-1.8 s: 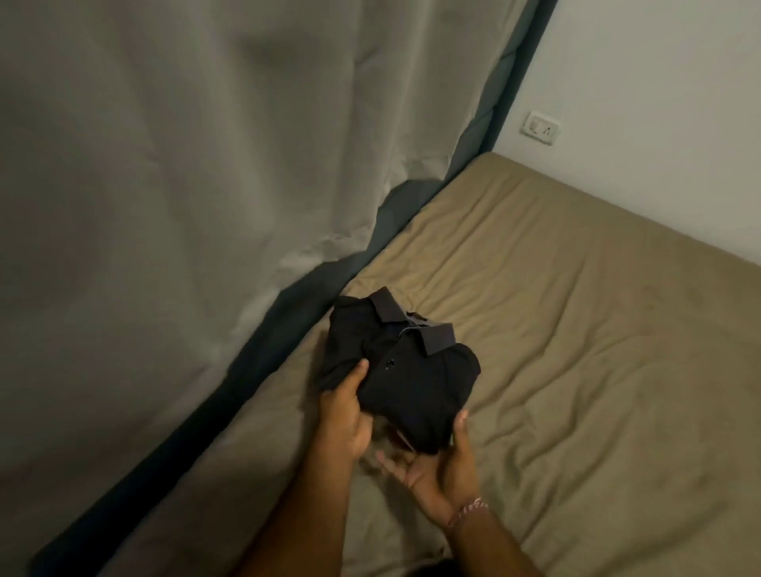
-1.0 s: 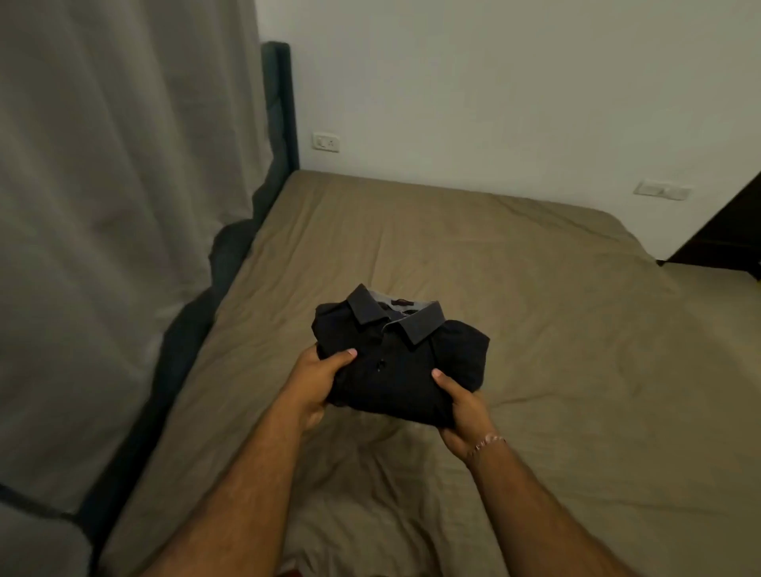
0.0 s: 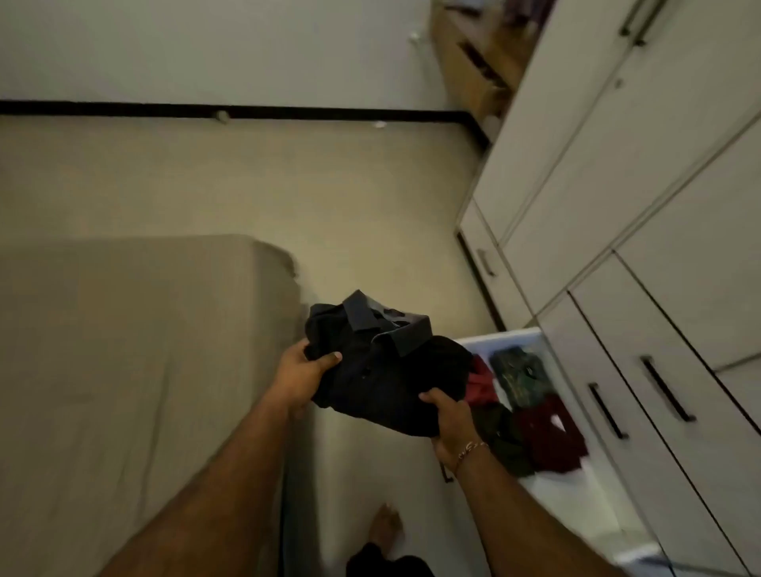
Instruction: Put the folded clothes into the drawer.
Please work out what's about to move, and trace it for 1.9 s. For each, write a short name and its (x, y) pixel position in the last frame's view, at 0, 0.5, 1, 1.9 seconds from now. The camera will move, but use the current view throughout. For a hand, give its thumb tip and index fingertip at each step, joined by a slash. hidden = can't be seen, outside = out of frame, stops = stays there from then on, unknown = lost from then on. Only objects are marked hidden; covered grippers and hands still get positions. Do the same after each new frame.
folded black collared shirt: (386, 368) (556, 376) (567, 483) (563, 511)
left hand: (339, 355)/(337, 345) (534, 341)/(534, 337) (588, 441)/(591, 441) (494, 458)/(502, 461)
right hand: (417, 399)/(417, 383) (553, 415)/(560, 416) (548, 483)/(535, 501) (466, 458)/(478, 454)

